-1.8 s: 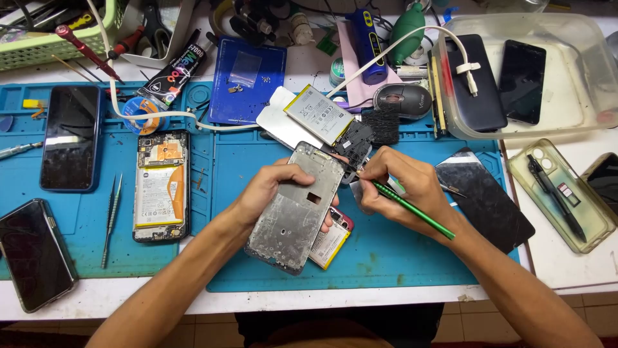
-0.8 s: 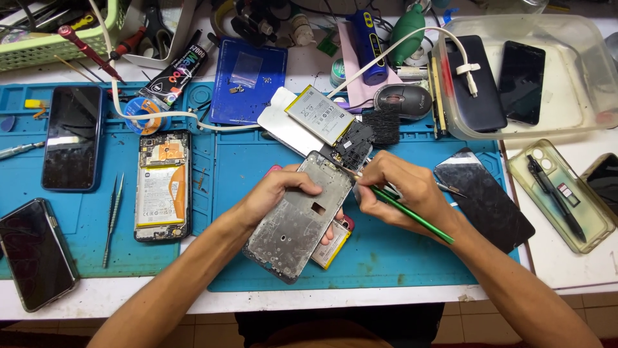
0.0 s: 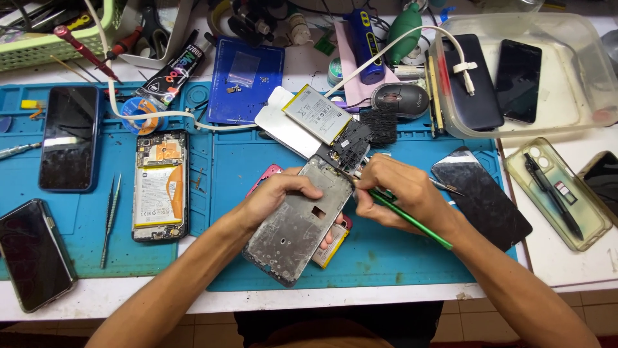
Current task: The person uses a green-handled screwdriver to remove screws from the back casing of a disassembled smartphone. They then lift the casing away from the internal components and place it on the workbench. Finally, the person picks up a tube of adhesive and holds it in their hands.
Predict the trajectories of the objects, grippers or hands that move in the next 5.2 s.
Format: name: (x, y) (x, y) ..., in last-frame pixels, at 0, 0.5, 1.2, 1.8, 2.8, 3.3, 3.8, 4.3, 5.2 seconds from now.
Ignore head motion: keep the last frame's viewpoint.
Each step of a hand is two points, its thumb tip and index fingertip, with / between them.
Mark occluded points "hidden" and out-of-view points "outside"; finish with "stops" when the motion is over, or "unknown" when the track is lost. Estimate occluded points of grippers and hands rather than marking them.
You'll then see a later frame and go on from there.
grey metal smartphone frame: (298, 222) (300, 227) (300, 226) (304, 227) (309, 232) (303, 220) (294, 205) stops
green-handled precision tool: (398, 210) (396, 213) (391, 209) (384, 212) (382, 213) (397, 209) (395, 207) (393, 208) (393, 200)
left hand: (320, 195)/(335, 190) (317, 195)/(330, 195) (330, 198)/(345, 191) (330, 200)/(340, 192) (334, 204)/(347, 199) (328, 191)/(342, 190) (311, 175)/(334, 171) (316, 178)/(333, 174) (313, 170)/(319, 162)
right hand: (353, 188)/(360, 195) (351, 190)/(361, 196) (349, 187)/(353, 188) (347, 188)/(350, 189) (343, 191)/(350, 192) (356, 184)/(363, 184) (357, 184)/(361, 184) (356, 182)/(363, 186) (357, 177)/(358, 176)

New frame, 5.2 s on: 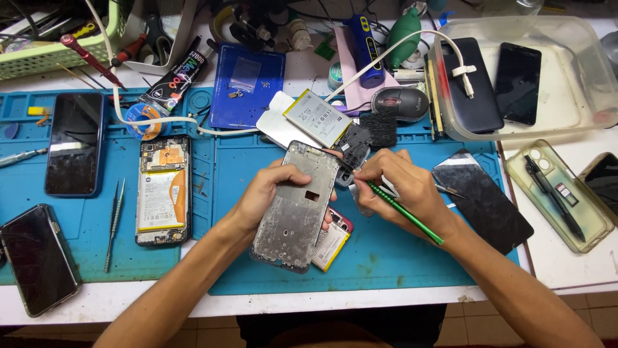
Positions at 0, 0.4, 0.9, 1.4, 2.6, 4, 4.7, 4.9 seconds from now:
grey metal smartphone frame: (295, 207) (295, 209) (296, 212) (302, 223) (300, 214) (304, 234) (300, 240) (303, 241)
green-handled precision tool: (393, 203) (394, 203) (396, 203) (392, 205) (392, 206) (389, 207) (398, 180) (390, 189)
left hand: (313, 174)/(319, 166) (313, 179)/(321, 172) (318, 179)/(329, 178) (329, 194)/(340, 187) (321, 184)/(339, 181) (331, 208)/(350, 204) (324, 157)/(356, 192) (320, 150)/(360, 198)
right hand: (357, 180)/(358, 179) (357, 180)/(359, 181) (355, 184)/(360, 187) (349, 187)/(356, 190) (354, 187)/(364, 190) (350, 189)/(356, 193) (357, 186)/(357, 178) (350, 196)/(348, 189)

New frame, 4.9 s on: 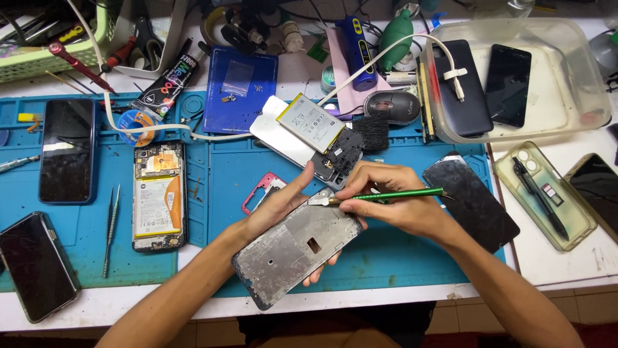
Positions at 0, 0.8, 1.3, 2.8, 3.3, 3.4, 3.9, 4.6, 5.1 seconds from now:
grey metal smartphone frame: (296, 248) (287, 192) (286, 159) (253, 156) (259, 159) (270, 163) (263, 164) (255, 163) (255, 162)
green-handled precision tool: (380, 197) (403, 175) (396, 183) (380, 205) (374, 212) (368, 209) (368, 213) (370, 215) (366, 219)
left hand: (312, 160)/(352, 204) (259, 125)/(338, 157) (305, 181)/(323, 141) (304, 161)/(300, 143) (303, 167)/(301, 147) (309, 174)/(308, 153) (307, 170)/(305, 155) (292, 166)/(298, 143) (294, 166)/(299, 142)
right hand: (342, 203)/(339, 197) (357, 180)/(383, 173) (346, 177)/(369, 173) (347, 187)/(343, 183) (342, 188)/(345, 189) (340, 186)/(339, 188) (337, 191)/(340, 194) (339, 193)/(337, 191) (334, 197)/(337, 196)

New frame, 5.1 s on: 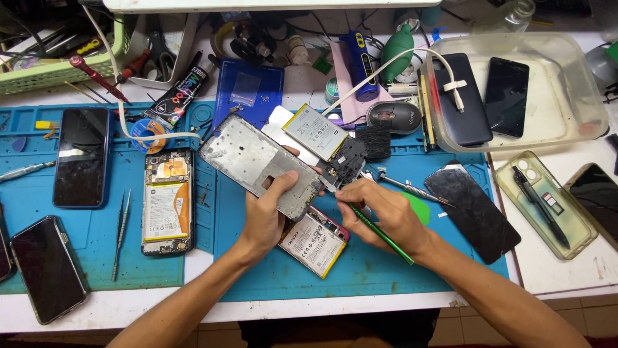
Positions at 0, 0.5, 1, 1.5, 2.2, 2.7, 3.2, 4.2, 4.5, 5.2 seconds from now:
grey metal smartphone frame: (262, 167) (267, 170) (284, 176) (304, 193) (308, 194) (310, 195) (311, 195) (307, 195) (300, 199) (311, 211)
green-handled precision tool: (369, 223) (368, 222) (367, 223) (371, 216) (373, 220) (373, 220) (376, 219) (368, 214) (365, 217) (375, 211)
left hand: (299, 171)/(304, 149) (308, 177)/(303, 158) (323, 184)/(328, 169) (337, 210)/(337, 197) (335, 210)/(336, 199) (334, 210)/(336, 200) (338, 210)/(337, 195) (341, 206)/(332, 180) (295, 180)/(322, 160) (268, 172)/(342, 174)
right hand: (338, 202)/(340, 201) (337, 203)/(339, 203) (338, 201)/(336, 200) (340, 195)/(339, 194) (339, 197)/(343, 200) (341, 199)/(344, 201) (344, 194)/(346, 198) (341, 197)/(337, 190) (338, 201)/(340, 199) (347, 188)/(349, 188)

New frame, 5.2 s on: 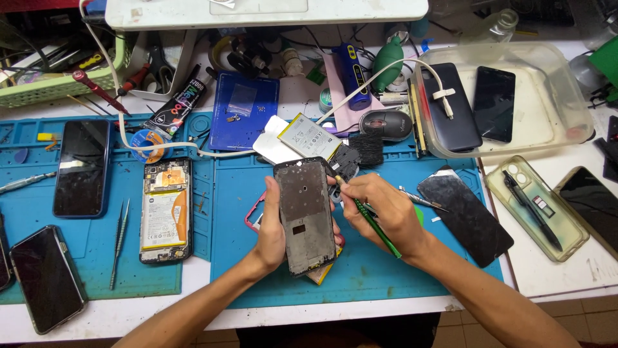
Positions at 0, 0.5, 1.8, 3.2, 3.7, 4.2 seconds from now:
grey metal smartphone frame: (305, 216) (305, 216) (305, 219) (303, 223) (302, 222) (308, 232)
green-handled precision tool: (367, 215) (367, 216) (377, 210) (391, 209) (390, 209) (387, 217)
left hand: (263, 178)/(335, 180) (264, 175)/(340, 215) (269, 163)/(341, 214) (281, 165)/(339, 226) (285, 173)/(338, 230) (294, 171)/(349, 225)
right hand: (340, 193)/(342, 193) (342, 197)/(345, 196) (351, 192)/(351, 188) (358, 189)/(357, 188) (356, 190)/(354, 189) (351, 202)/(353, 198)

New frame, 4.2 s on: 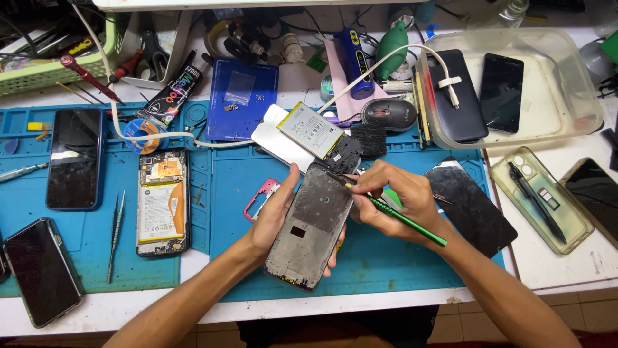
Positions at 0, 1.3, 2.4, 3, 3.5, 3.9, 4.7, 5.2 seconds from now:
grey metal smartphone frame: (309, 226) (311, 235) (308, 240) (289, 202) (283, 198) (284, 198) (308, 219) (311, 219)
green-handled precision tool: (391, 212) (385, 211) (388, 164) (407, 157) (396, 172) (397, 205) (399, 177) (392, 178)
left hand: (295, 164)/(352, 220) (302, 168)/(356, 225) (300, 163)/(368, 203) (269, 149)/(326, 145) (260, 149)/(316, 137) (264, 151)/(317, 136) (300, 165)/(347, 220) (294, 165)/(354, 214)
right hand: (354, 196)/(356, 192) (345, 207)/(355, 203) (370, 169)/(367, 171) (384, 153)/(371, 148) (365, 171)/(370, 168) (367, 186)/(375, 188) (375, 170)/(362, 162) (355, 178)/(356, 170)

